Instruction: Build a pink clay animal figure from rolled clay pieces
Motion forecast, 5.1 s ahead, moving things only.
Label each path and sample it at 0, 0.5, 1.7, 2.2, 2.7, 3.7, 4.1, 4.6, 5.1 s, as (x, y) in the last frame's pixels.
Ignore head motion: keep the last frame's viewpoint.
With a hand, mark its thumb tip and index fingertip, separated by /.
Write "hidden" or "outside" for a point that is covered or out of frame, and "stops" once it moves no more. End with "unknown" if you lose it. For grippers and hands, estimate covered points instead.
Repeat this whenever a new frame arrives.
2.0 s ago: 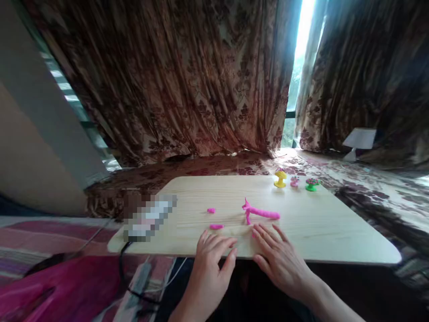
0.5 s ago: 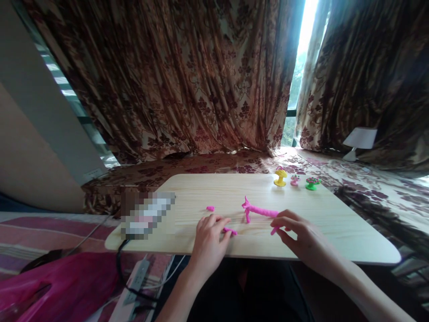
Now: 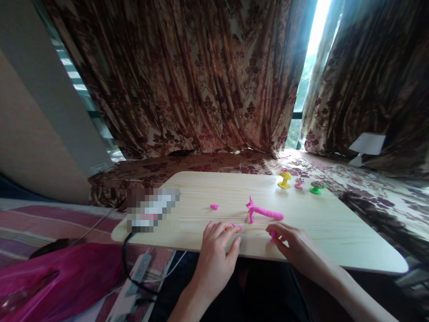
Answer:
short pink clay roll: (273, 234) (274, 231) (262, 247) (257, 247) (229, 233) (233, 238) stops
pink clay piece: (237, 227) (236, 226) (236, 226) (236, 226) (235, 227) (232, 230) (231, 230) (221, 235) (209, 236)
left hand: (237, 239)/(245, 231) (237, 240)/(244, 233) (254, 254)/(258, 245) (253, 253)/(256, 244) (223, 233)/(227, 233) (226, 237)/(230, 231) (225, 236)/(229, 222) (227, 236)/(231, 231) (212, 233)/(215, 245)
right hand: (277, 238)/(267, 236) (276, 236)/(267, 230) (268, 251)/(268, 244) (264, 252)/(260, 248) (240, 227)/(237, 229) (240, 229)/(235, 232) (240, 230)/(234, 232) (236, 233)/(228, 235) (217, 237)/(209, 248)

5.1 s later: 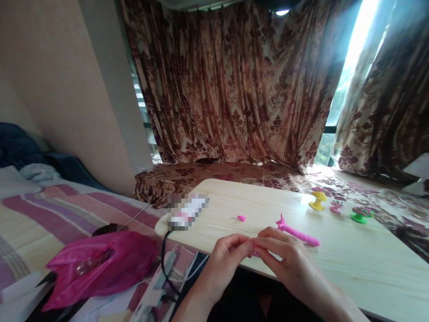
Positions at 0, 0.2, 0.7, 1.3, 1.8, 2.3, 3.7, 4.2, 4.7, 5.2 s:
pink clay piece: (253, 245) (246, 246) (227, 237) (217, 235) (243, 239) (284, 260) (300, 255) (308, 254) (301, 255) (298, 272)
left hand: (253, 243)/(256, 255) (246, 241)/(247, 253) (226, 235)/(230, 248) (217, 233)/(223, 230) (242, 241)/(243, 239) (280, 265)/(282, 257) (287, 267)/(286, 247) (277, 264)/(280, 255) (277, 262)/(280, 255) (293, 274)/(295, 267)
right hand: (259, 248)/(251, 257) (252, 245)/(244, 253) (237, 213)/(238, 209) (237, 224)/(237, 218) (256, 233)/(246, 221) (289, 267)/(279, 254) (302, 261)/(296, 259) (309, 257)/(304, 257) (304, 257)/(301, 262) (304, 279)/(291, 265)

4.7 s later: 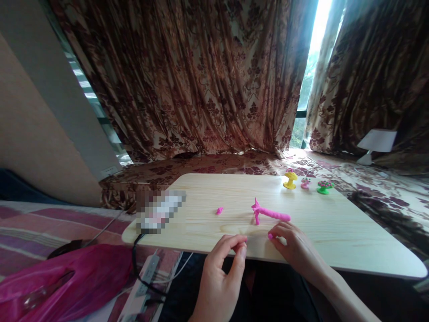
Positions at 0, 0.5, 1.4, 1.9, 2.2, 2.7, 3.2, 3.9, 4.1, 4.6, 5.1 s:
pink clay piece: (271, 235) (262, 253) (264, 259) (268, 257) (289, 239) (288, 237) (287, 236) (285, 240) (285, 241) (284, 244) (282, 243)
left hand: (245, 249)/(248, 241) (260, 256)/(263, 249) (262, 264)/(265, 261) (261, 259)/(263, 255) (255, 253)/(254, 242) (251, 256)/(252, 250) (245, 254)/(247, 245) (229, 239)/(231, 228) (249, 256)/(247, 229) (258, 264)/(253, 232) (259, 259)/(252, 229)
right hand: (274, 236)/(272, 241) (269, 258)/(257, 248) (272, 264)/(264, 256) (273, 265)/(268, 261) (296, 239)/(289, 239) (295, 249)/(282, 233) (292, 261)/(283, 236) (290, 263)/(284, 234) (292, 275)/(285, 241) (294, 280)/(286, 246) (291, 278)/(283, 245)

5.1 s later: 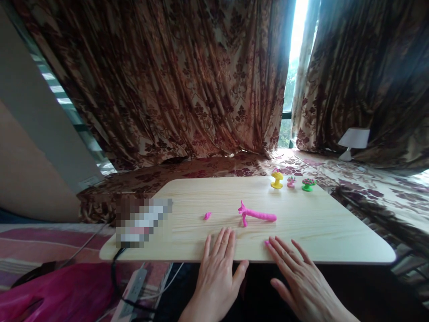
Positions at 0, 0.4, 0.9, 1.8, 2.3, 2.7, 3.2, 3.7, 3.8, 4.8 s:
pink clay piece: (267, 242) (273, 237) (279, 239) (280, 239) (280, 239) (282, 244) (280, 254) (279, 256) (279, 255) (275, 258)
left hand: (244, 260)/(238, 231) (241, 255)/(236, 228) (281, 256)/(275, 233) (281, 258)/(277, 235) (270, 242)/(276, 240) (267, 246)/(271, 246) (270, 255)/(270, 252) (273, 256)/(271, 256) (274, 257)/(272, 256) (273, 261)/(275, 256)
right hand: (276, 276)/(268, 244) (283, 249)/(273, 227) (307, 257)/(292, 257) (306, 260)/(289, 256) (295, 244)/(285, 235) (292, 251)/(285, 242) (288, 263)/(284, 260) (284, 264)/(280, 262) (284, 264)/(278, 257) (284, 267)/(276, 259)

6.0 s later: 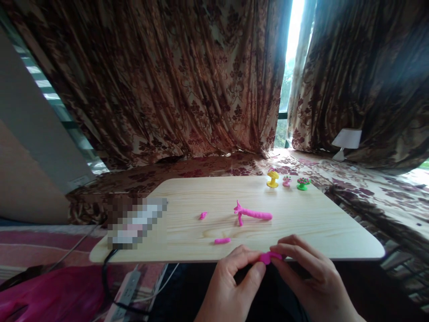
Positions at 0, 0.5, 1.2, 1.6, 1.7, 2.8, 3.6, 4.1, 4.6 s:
pink clay piece: (269, 257) (258, 251) (265, 262) (267, 258) (267, 257) (260, 260) hidden hidden (246, 283)
left hand: (268, 261)/(277, 266) (265, 257)/(274, 258) (271, 268)/(274, 260) (264, 261)/(269, 258) (262, 260)/(269, 255) (257, 252)/(264, 255) (231, 240)/(257, 236) (226, 240)/(252, 232) (239, 255)/(253, 256)
right hand: (278, 263)/(271, 256) (276, 272)/(257, 250) (276, 272)/(264, 261) (276, 273)/(270, 258) (275, 272)/(269, 259) (265, 269)/(254, 250) (245, 281)/(231, 255) (237, 275)/(228, 243) (245, 246)/(236, 223)

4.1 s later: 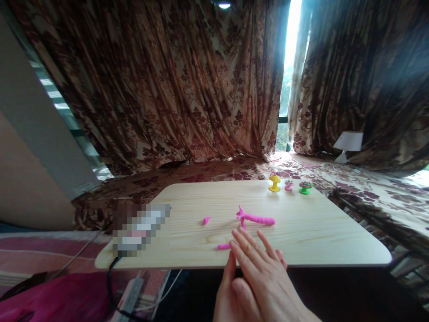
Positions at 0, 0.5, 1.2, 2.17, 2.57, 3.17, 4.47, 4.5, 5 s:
pink clay animal figure: (252, 218) (252, 218) (252, 217) (255, 236) (256, 245) (250, 250) (265, 204) (265, 204) (266, 208)
pink clay piece: hidden (250, 289) hidden hidden (216, 242) (215, 244) (200, 258) (200, 260) (204, 270)
left hand: (229, 246)/(255, 237) (242, 260)/(256, 262) (230, 252)/(222, 240) (212, 239)/(216, 229) (231, 251)/(242, 233) (234, 258)/(235, 234) (217, 251)/(219, 237) (216, 253)/(218, 239) (219, 259)/(223, 247)
right hand: (240, 281)/(231, 249) (248, 251)/(239, 228) (240, 233)/(236, 221) unknown

